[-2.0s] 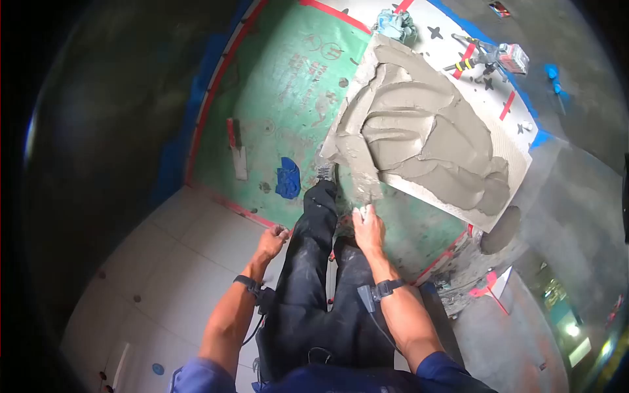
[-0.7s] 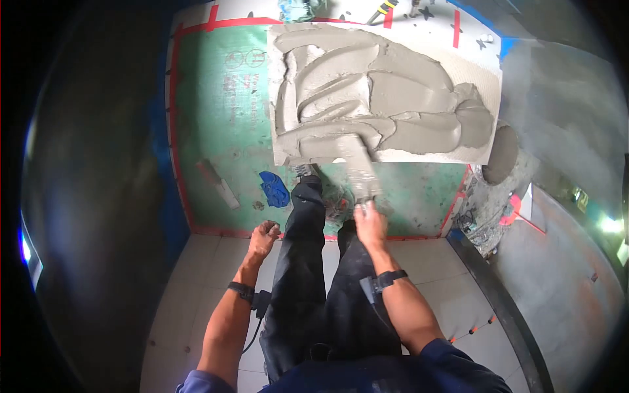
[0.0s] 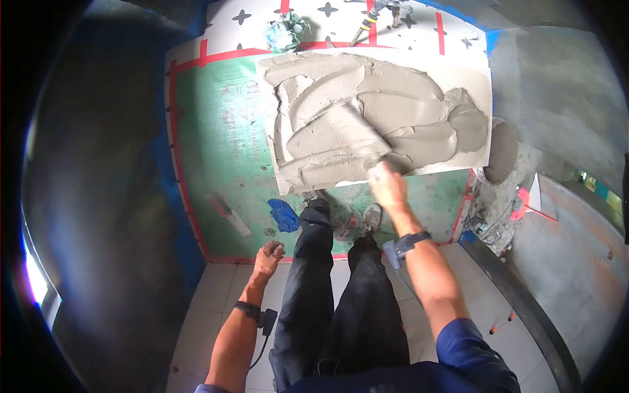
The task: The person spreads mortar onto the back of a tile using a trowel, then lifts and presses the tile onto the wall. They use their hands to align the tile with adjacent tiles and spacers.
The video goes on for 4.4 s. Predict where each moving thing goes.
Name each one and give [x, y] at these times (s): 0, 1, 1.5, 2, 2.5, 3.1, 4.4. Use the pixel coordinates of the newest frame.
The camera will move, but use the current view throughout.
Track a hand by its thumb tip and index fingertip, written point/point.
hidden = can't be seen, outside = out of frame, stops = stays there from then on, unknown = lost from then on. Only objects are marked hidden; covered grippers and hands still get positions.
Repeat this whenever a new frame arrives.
red-handled mortar trowel: [366, 140] [411, 130] [397, 115] [427, 129] [445, 136] [463, 139] [472, 168]
left hand: [280, 247]/[281, 246] [268, 250]/[269, 250] [280, 235]/[280, 233] [261, 245]/[262, 244] [290, 225]/[289, 228] [354, 221]/[346, 222] [418, 94]/[412, 94]
right hand: [372, 171]/[380, 173] [415, 142]/[402, 149] [410, 139]/[417, 138] [438, 155]/[441, 156] [459, 160]/[462, 162] [471, 161]/[470, 173] [483, 192]/[481, 198]

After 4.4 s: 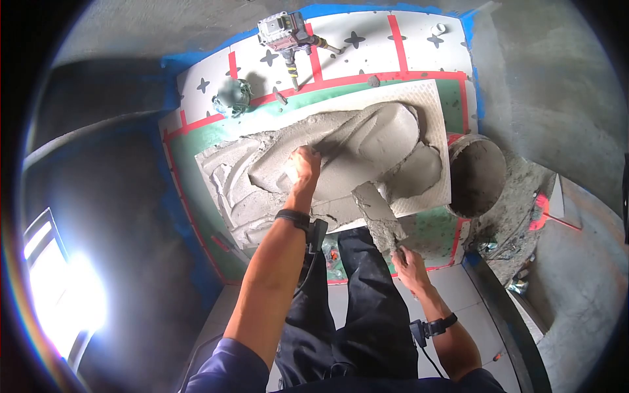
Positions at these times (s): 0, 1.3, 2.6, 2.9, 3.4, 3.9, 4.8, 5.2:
red-handled mortar trowel: [383, 224] [386, 229] [295, 136] [245, 128] [278, 177] [258, 219] [268, 163] [209, 137]
left hand: [317, 153]/[313, 154] [388, 189]/[382, 169] [252, 277]/[254, 271] [248, 277]/[251, 271] [235, 254]/[235, 249] [211, 204]/[208, 194] [227, 242]/[225, 231] [221, 244]/[222, 235]
right hand: [392, 253]/[397, 256] [390, 255]/[394, 257] [306, 144]/[305, 156] [257, 135]/[260, 147] [300, 191]/[292, 209] [283, 240]/[270, 266] [276, 173]/[278, 186] [215, 140]/[219, 150]

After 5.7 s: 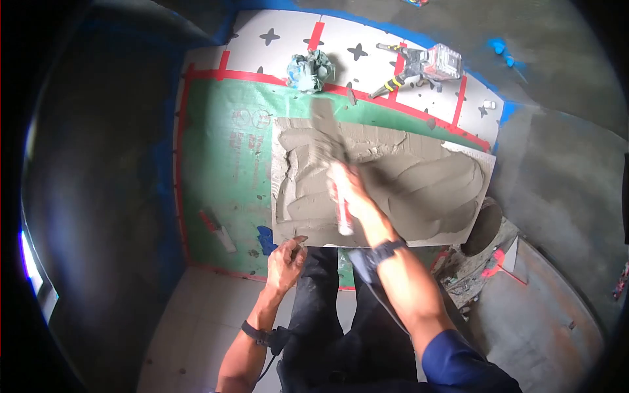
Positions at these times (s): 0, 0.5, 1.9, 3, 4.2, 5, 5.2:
red-handled mortar trowel: [330, 147] [409, 191] [408, 254] [434, 262] [465, 204] [448, 241] [461, 237]
left hand: [304, 252]/[304, 240] [308, 252]/[307, 241] [351, 155]/[354, 145] [456, 262]/[461, 240] [301, 273]/[296, 264] [372, 303]/[364, 293] [372, 307]/[365, 298]
right hand: [334, 163]/[332, 176] [407, 207]/[401, 214] [405, 283]/[410, 282] [430, 286]/[426, 286] [459, 225]/[459, 226] [456, 255]/[455, 254] [459, 254]/[458, 256]

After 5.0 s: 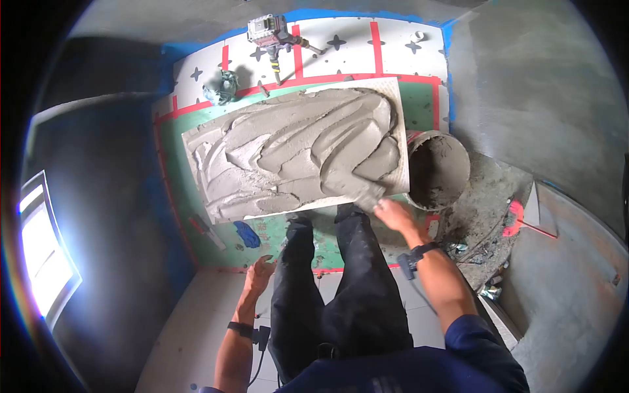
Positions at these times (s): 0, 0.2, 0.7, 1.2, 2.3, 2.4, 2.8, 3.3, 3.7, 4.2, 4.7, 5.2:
red-handled mortar trowel: [362, 191] [380, 182] [291, 221] [314, 222] [401, 195] [398, 184] [397, 191] [388, 200] [333, 220] [287, 224] [256, 226] [243, 230]
left hand: [273, 265]/[269, 257] [278, 271]/[275, 263] [260, 285]/[260, 279] [269, 281]/[269, 276] [323, 266]/[319, 260] [323, 265]/[319, 260] [317, 270]/[314, 265] [320, 271]/[317, 266] [300, 274]/[298, 269] [278, 276]/[279, 272] [265, 279]/[267, 275] [260, 283]/[262, 279]
right hand: [376, 205]/[381, 205] [383, 203]/[387, 207] [300, 239]/[307, 237] [321, 240]/[321, 246] [413, 219]/[413, 217] [412, 207]/[413, 204] [406, 216]/[402, 216] [393, 221]/[390, 229] [348, 231]/[352, 234] [300, 235]/[308, 235] [268, 238]/[276, 236] [255, 245]/[264, 240]

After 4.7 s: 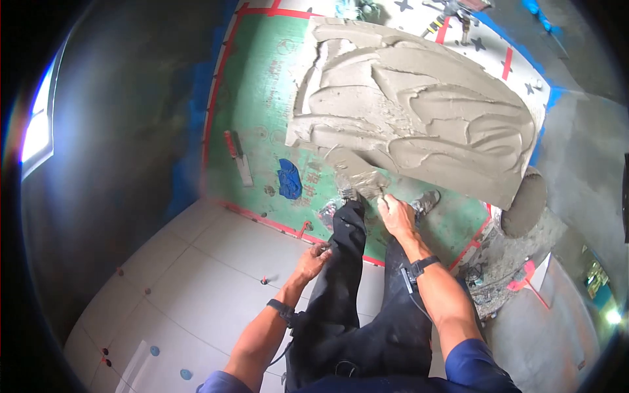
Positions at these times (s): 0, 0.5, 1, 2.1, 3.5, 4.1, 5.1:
red-handled mortar trowel: [363, 178] [347, 176] [457, 192] [423, 177] [466, 114] [505, 128] [553, 170]
left hand: [329, 252]/[327, 246] [317, 254]/[318, 249] [323, 242]/[322, 235] [317, 237]/[317, 229] [306, 223]/[306, 216] [353, 213]/[350, 208] [465, 201]/[452, 196]
right hand: [378, 200]/[383, 202] [362, 204]/[373, 201] [445, 208]/[438, 214] [429, 207]/[431, 209] [460, 140]/[459, 147] [503, 153]/[501, 160] [557, 193]/[557, 195]

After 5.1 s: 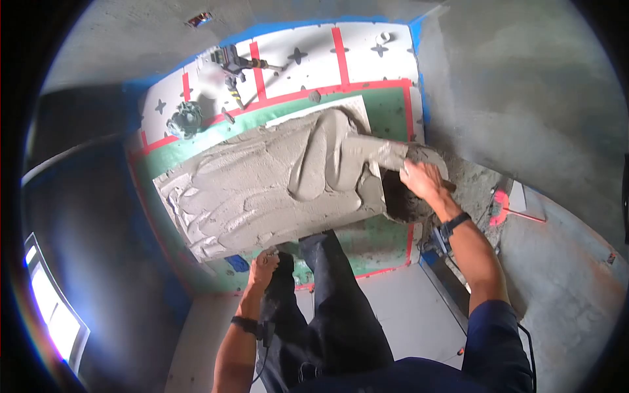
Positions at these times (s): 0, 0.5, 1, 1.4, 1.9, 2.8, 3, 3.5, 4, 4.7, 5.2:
red-handled mortar trowel: [385, 153] [398, 174] [387, 118] [365, 87] [324, 85] [273, 208] [336, 246] [360, 258] [394, 270] [375, 261] [394, 266]
left hand: [276, 257]/[275, 253] [285, 257]/[283, 253] [287, 250]/[285, 246] [280, 257]/[280, 253] [272, 260]/[273, 255] [232, 245]/[232, 239] [247, 184]/[245, 180] [266, 152]/[260, 152] [338, 184]/[336, 182] [422, 250]/[424, 245] [475, 250]/[466, 247]
right hand: [401, 176]/[409, 173] [409, 194]/[412, 194] [402, 136]/[405, 134] [382, 100]/[387, 99] [342, 92]/[351, 98] [277, 235]/[284, 229] [330, 277]/[336, 275] [359, 288]/[362, 289] [387, 295]/[390, 295] [379, 284]/[382, 278] [390, 283]/[391, 279]

